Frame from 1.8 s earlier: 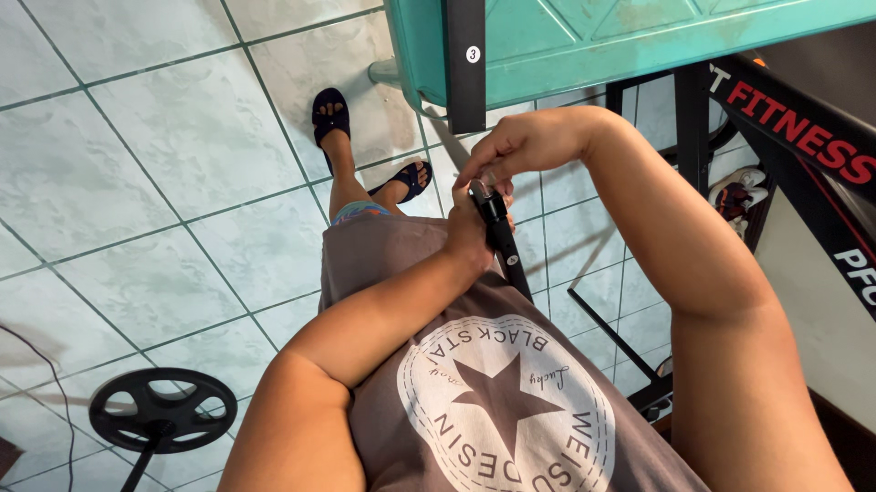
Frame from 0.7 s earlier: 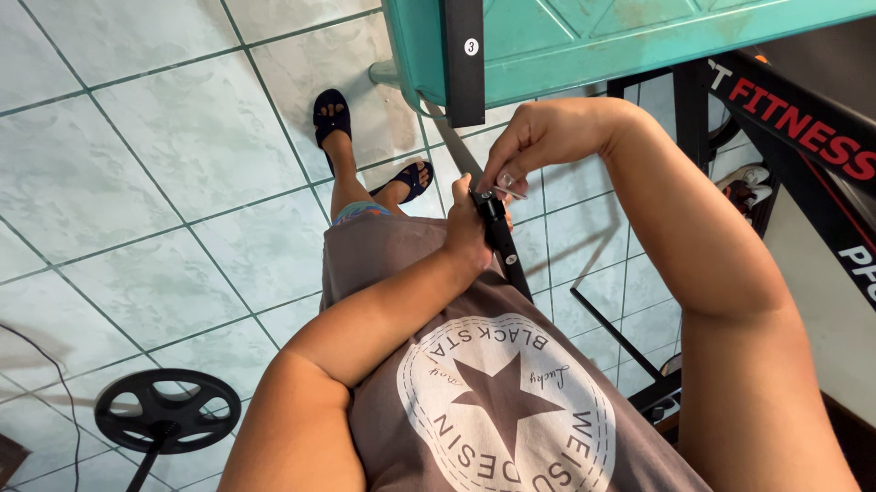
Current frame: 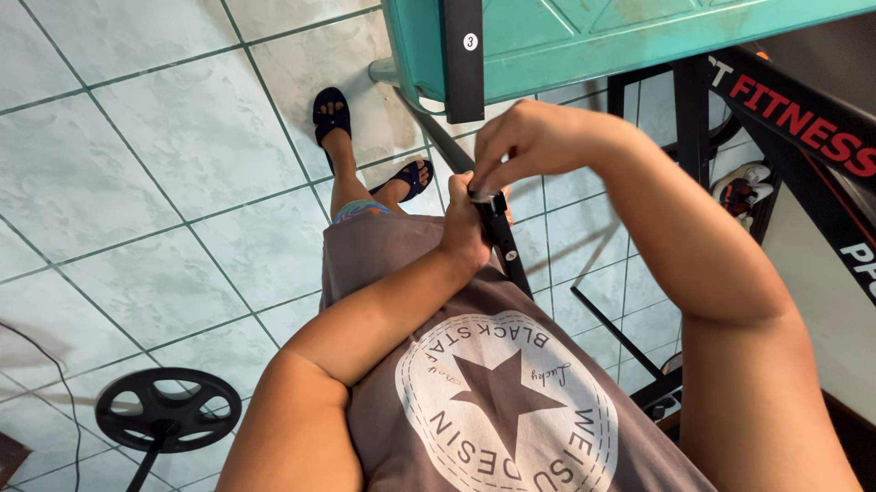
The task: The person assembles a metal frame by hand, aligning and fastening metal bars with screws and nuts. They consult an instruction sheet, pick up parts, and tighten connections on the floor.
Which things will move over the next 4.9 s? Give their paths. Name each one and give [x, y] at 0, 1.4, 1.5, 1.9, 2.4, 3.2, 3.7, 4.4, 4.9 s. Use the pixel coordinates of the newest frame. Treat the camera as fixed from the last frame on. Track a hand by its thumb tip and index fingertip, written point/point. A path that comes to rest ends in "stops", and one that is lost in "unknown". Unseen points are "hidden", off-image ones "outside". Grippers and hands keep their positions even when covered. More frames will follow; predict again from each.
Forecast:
black metal frame with bolted leg: [504, 243] [504, 242] [503, 242] [511, 250] [511, 249] [530, 274] [528, 200] [576, 279] [566, 294]
small silver Allen key: [480, 194] [457, 178] [452, 176] [462, 169] hidden hidden hidden hidden [427, 117]
left hand: [476, 177]/[493, 190] [472, 173]/[490, 177] [463, 170]/[489, 180] [474, 172]/[498, 178] [473, 173]/[497, 178] [482, 155]/[500, 165] [506, 144]/[516, 155] [526, 145]/[543, 165] [518, 178]/[528, 207]
right hand: [489, 191]/[474, 185] [483, 197]/[456, 188] [486, 215]/[460, 189] [501, 247]/[471, 195] [498, 235]/[473, 192] [493, 195]/[495, 169] [520, 192]/[557, 157] [535, 185]/[563, 163] [524, 213]/[549, 204]

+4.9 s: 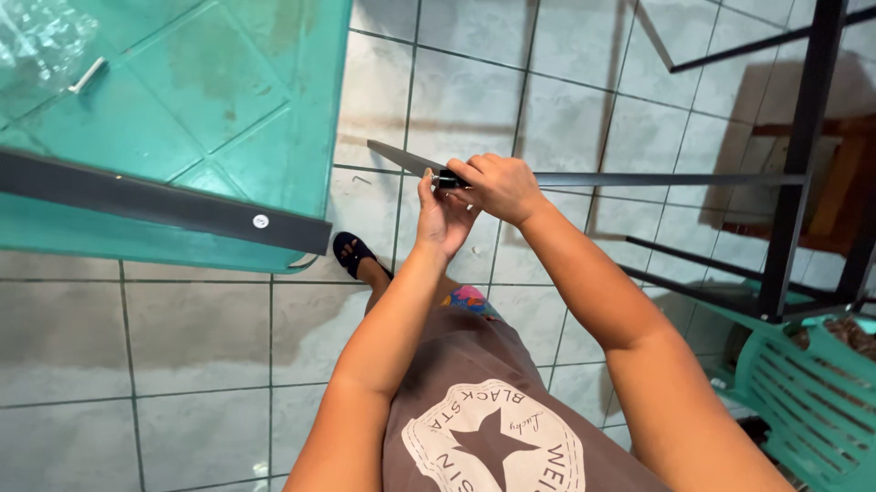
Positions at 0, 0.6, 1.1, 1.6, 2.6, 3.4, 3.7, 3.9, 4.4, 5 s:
black metal frame with bolted leg: [561, 179] [579, 194] [566, 196] [554, 198] [537, 232] [556, 231] [557, 228] [551, 223] [542, 223] [563, 222]
small silver Allen key: [361, 179] [361, 179] [361, 179] [361, 179] hidden [385, 170] [411, 211] [418, 203] [419, 213] [423, 212]
left hand: [424, 170]/[458, 169] [425, 241]/[424, 231] [447, 204]/[450, 168] [362, 207]/[359, 199] [368, 185]/[370, 175] [384, 182]/[384, 173] [409, 213]/[415, 207] [413, 204]/[417, 200] [418, 207]/[423, 204] [417, 206]/[424, 200]
right hand: [453, 189]/[453, 166] [455, 200]/[459, 178] [456, 207]/[455, 183] [455, 199]/[456, 179] [456, 204]/[456, 184] [452, 210]/[452, 185] [451, 212]/[453, 188] [453, 213]/[452, 191] [447, 222]/[447, 202] [453, 225]/[456, 207]

